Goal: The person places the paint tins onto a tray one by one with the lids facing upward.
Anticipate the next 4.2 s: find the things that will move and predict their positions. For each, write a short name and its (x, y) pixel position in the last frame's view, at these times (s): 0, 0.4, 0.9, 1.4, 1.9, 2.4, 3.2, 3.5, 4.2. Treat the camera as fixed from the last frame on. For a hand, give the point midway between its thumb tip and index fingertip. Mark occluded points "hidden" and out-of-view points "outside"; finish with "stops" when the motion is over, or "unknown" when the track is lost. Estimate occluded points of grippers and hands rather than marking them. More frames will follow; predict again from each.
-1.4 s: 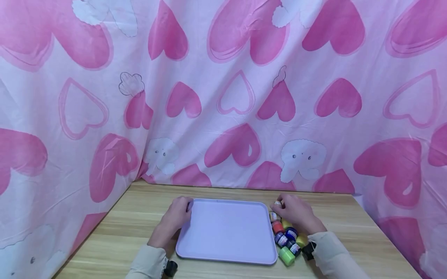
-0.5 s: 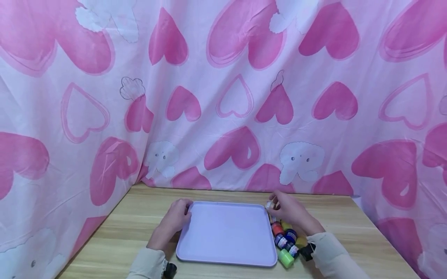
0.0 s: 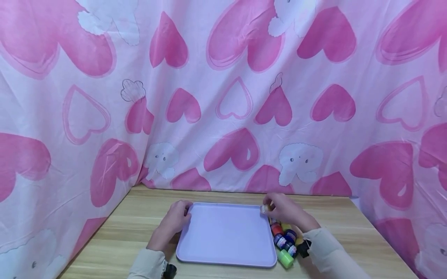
purple-lidded paint tin: hidden hidden hidden hidden (282, 216) (282, 216) (282, 215) (283, 211) (280, 206)
right hand: (264, 212) (261, 214) (259, 214) (263, 212) (280, 212) (286, 218) (286, 218) (287, 215) (284, 207)

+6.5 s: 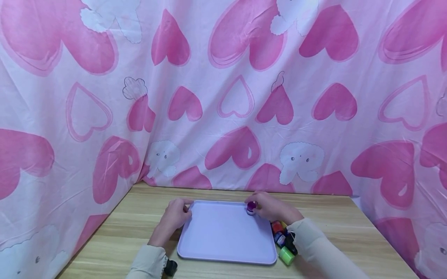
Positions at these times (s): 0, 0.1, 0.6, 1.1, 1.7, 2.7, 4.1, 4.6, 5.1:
ochre-lidded paint tin: (274, 218) (274, 218) (274, 218) (274, 218) (275, 217) (271, 210) (249, 206) (243, 206) (241, 207)
right hand: (250, 209) (251, 207) (265, 204) (276, 218) (275, 220) (270, 210) (247, 204) (242, 206) (239, 209)

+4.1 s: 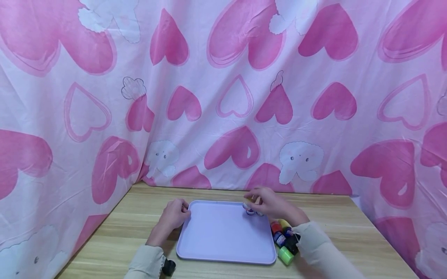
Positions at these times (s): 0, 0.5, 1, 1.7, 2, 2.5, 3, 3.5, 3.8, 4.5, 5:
right hand: (246, 204) (241, 206) (238, 208) (238, 207) (241, 203) (250, 203) (262, 206) (271, 210) (274, 213) (279, 221) (279, 222)

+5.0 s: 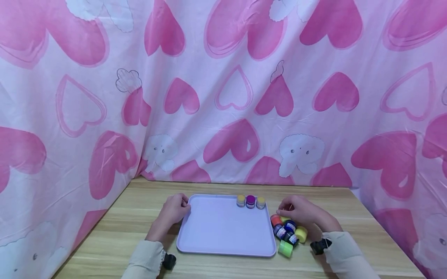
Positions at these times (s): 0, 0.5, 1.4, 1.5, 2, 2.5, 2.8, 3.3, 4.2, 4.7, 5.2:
yellow-lidded paint tin: (285, 218) (285, 216) (283, 211) (283, 210) (277, 205) (272, 205) (270, 207) (266, 209) (261, 208) stops
right hand: (279, 215) (281, 214) (281, 211) (281, 209) (277, 205) (273, 206) (270, 208) (267, 209) (261, 210) (263, 211) (265, 208)

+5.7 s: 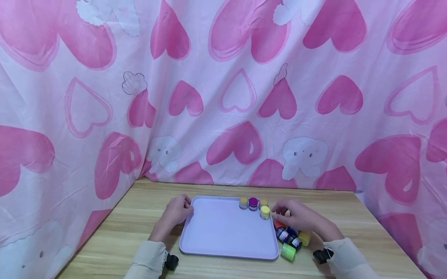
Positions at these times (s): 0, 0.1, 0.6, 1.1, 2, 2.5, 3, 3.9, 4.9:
orange-red-lidded paint tin: (279, 225) (279, 225) (278, 223) (280, 222) (280, 221) (278, 218) (274, 215) (268, 215) (256, 213)
right hand: (273, 217) (274, 219) (275, 225) (276, 221) (276, 219) (276, 216) (273, 215) (269, 217) (256, 215)

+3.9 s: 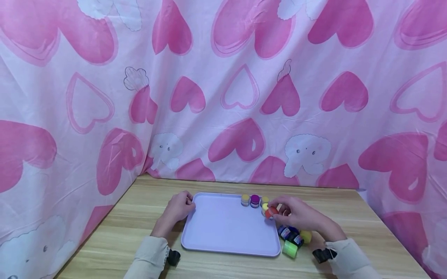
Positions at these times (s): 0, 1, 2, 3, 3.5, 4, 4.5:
orange-red-lidded paint tin: (270, 213) (259, 211) stops
right hand: (271, 215) (258, 212) (256, 212) (269, 207) (275, 215) (276, 225) (277, 230)

